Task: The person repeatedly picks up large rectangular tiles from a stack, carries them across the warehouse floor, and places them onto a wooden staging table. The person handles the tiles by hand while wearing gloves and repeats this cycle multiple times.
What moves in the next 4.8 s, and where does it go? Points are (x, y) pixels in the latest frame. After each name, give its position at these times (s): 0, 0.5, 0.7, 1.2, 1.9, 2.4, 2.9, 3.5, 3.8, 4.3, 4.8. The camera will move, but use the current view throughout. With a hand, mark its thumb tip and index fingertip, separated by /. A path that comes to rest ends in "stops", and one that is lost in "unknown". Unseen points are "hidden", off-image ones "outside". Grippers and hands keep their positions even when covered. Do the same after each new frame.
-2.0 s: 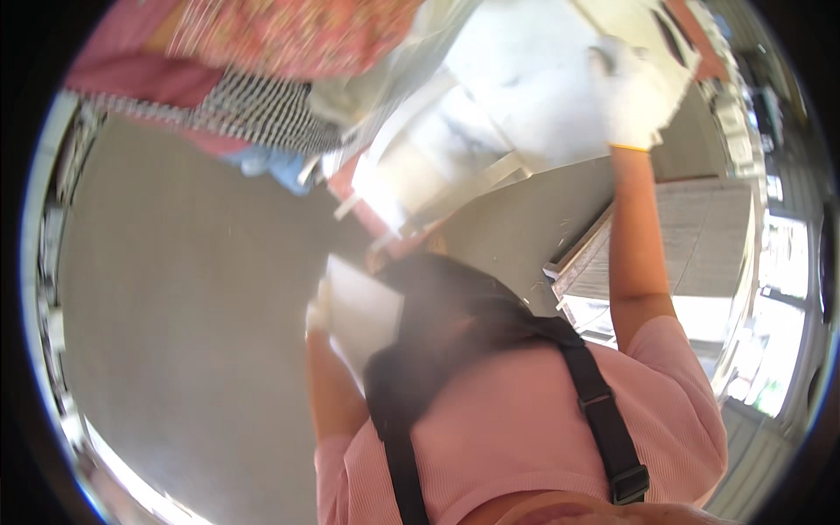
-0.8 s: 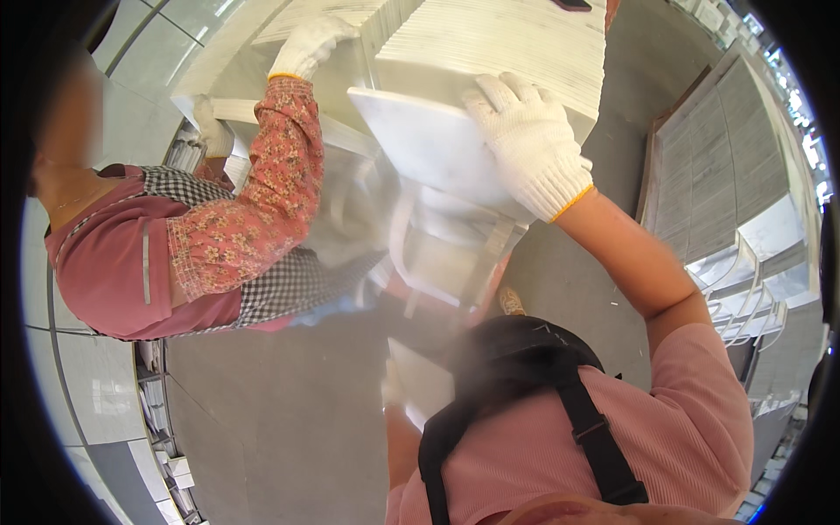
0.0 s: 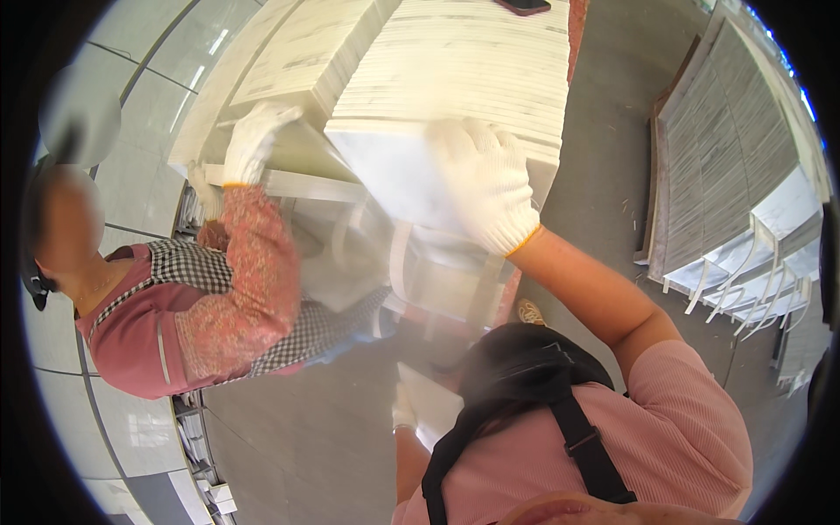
white marble tile: (428, 404) (429, 403) (426, 414) (433, 406) (444, 412) hidden hidden (625, 359) (648, 355) (685, 356) (730, 373)
white marble tile: (413, 177) (422, 221) (422, 237) (411, 196) (456, 228) stops
left hand: (397, 386)/(410, 395) (396, 378)/(408, 383) (389, 384)/(398, 389) (399, 381)/(402, 391) (414, 390)/(418, 402) (435, 377)/(433, 382) (539, 351)/(514, 355) (626, 317)/(593, 310) (647, 314)/(616, 307) (684, 319)/(659, 310) (751, 314)/(733, 303)
right hand: (443, 175)/(439, 137) (429, 257)/(415, 225) (420, 280)/(411, 233) (447, 216)/(430, 181) (457, 414)/(448, 384) (460, 428)/(454, 420) (587, 436)/(581, 415) (658, 395)/(656, 377) (682, 389)/(680, 374) (710, 387)/(709, 371) (750, 405)/(744, 391)

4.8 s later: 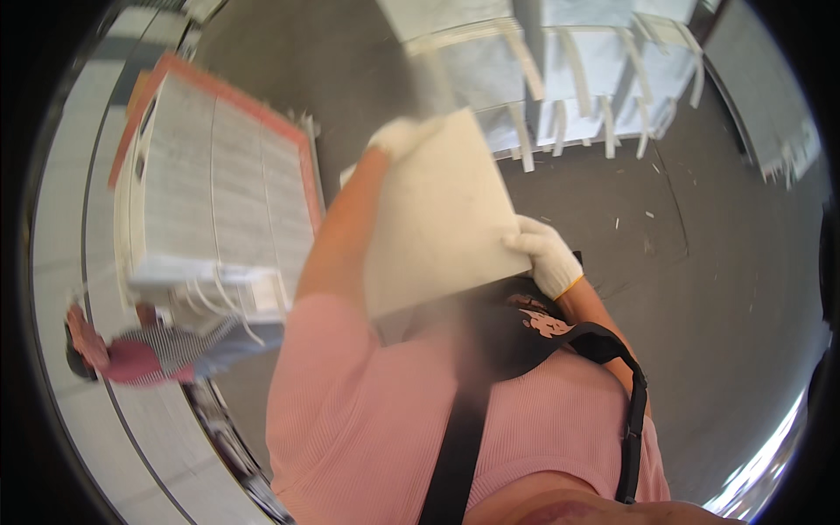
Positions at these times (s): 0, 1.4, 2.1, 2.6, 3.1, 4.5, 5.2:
white marble tile: (433, 217) (215, 250) (160, 237) (153, 223) (111, 204) (134, 164) (134, 164)
left hand: (437, 129)/(424, 138) (178, 283)/(186, 278) (138, 247)/(142, 251) (136, 244)/(132, 245) (106, 218)/(111, 211) outside outside
right hand: (506, 238)/(495, 223) (255, 252)/(252, 248) (158, 250)/(163, 254) (148, 250)/(160, 258) (284, 133)/(294, 134) outside outside

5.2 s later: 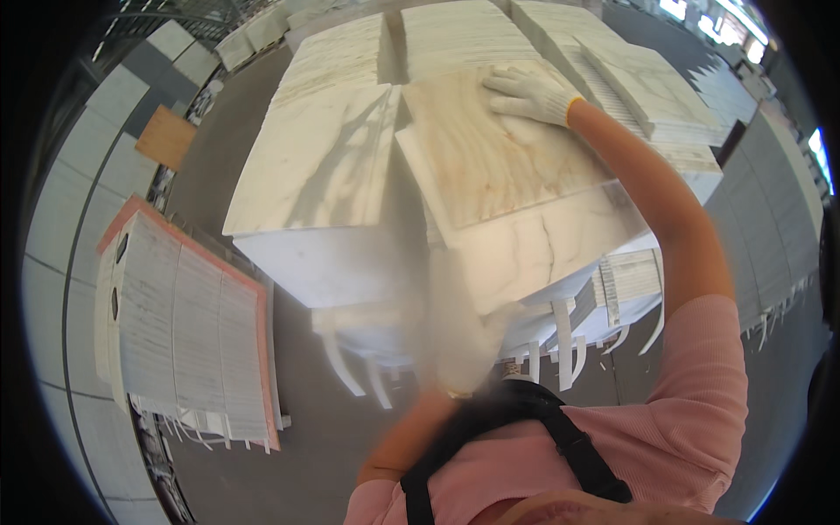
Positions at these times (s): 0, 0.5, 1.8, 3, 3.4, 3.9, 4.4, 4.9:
bunch of beige veined marble tiles: (505, 151) (519, 172) (579, 176) (600, 218) (584, 440) (642, 506) outside outside
left hand: (506, 297)/(455, 248) (502, 304)/(434, 269) (449, 240)/(452, 233) (443, 320)/(417, 278) (459, 376)/(446, 334) (563, 394)/(567, 368) (688, 458)/(685, 437) (716, 455)/(698, 454)
right hand: (509, 117)/(488, 94) (458, 98)/(458, 87) (607, 164)/(597, 177) (621, 164)/(603, 171) (624, 370)/(622, 350) (659, 482)/(662, 447) outside/(674, 515) outside

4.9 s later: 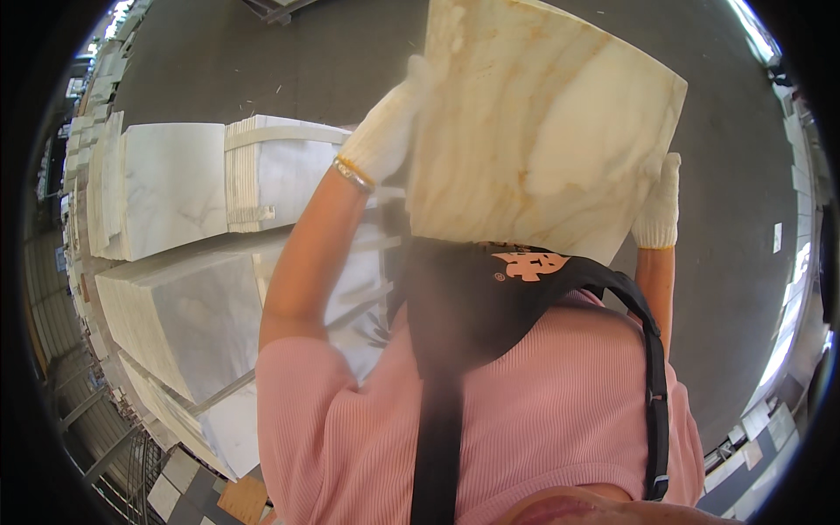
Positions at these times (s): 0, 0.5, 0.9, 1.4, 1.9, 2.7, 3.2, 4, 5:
bunch of beige veined marble tiles: (538, 131) (528, 142) (529, 146) (531, 141) (533, 111) (534, 138) (527, 148) (520, 143) (522, 143)
left hand: (413, 59)/(448, 72) (433, 30)/(485, 49) (432, 39)/(470, 60) (430, 38)/(468, 60) outside/(466, 12) (462, 43)/(485, 69) (439, 84)/(468, 95) (412, 85)/(439, 92) (404, 85)/(432, 89)
right hand: (676, 154)/(637, 136) (672, 181)/(627, 158) (666, 197)/(618, 169) (676, 199)/(617, 156) (679, 148)/(621, 109) (649, 178)/(607, 157) (608, 179)/(596, 165) (598, 175)/(582, 170) (595, 181)/(586, 175)

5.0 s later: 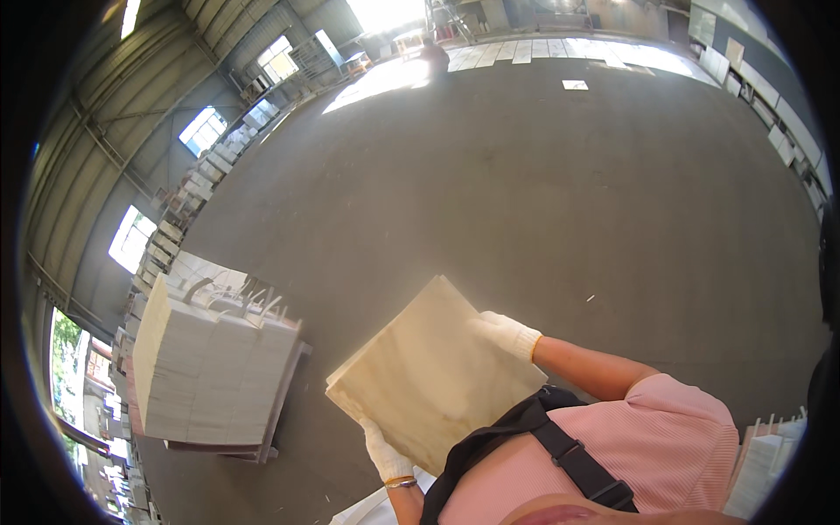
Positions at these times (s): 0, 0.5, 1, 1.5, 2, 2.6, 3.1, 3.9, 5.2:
bunch of beige veined marble tiles: (433, 370) (434, 372) (435, 375) (444, 333) (372, 361) (276, 391) (251, 453) (205, 513) (166, 510)
right hand: (470, 329)/(473, 328) (470, 327)/(475, 328) (468, 332)/(473, 331) (482, 270)/(476, 280) (381, 293)/(389, 306) (270, 339)/(279, 346) (227, 423)/(240, 426) (187, 491)/(197, 493) (158, 493)/(164, 494)

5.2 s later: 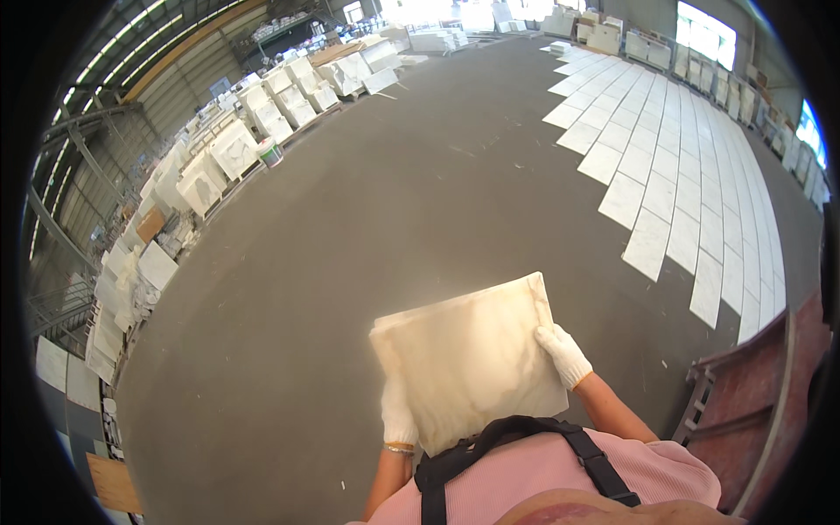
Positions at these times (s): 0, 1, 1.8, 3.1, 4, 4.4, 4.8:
bunch of beige veined marble tiles: (470, 361) (453, 135) (457, 81) (453, 45) (446, 34) stops
left hand: (394, 370)/(407, 363) (411, 136)/(420, 143) (430, 79)/(434, 85) (436, 43)/(439, 48) (432, 34)/(434, 38) stops
right hand: (540, 333)/(535, 333) (490, 122)/(492, 134) (484, 76)/(485, 84) (470, 40)/(471, 45) (459, 30)/(460, 34) (452, 28)/(453, 31) (453, 26)/(456, 30)

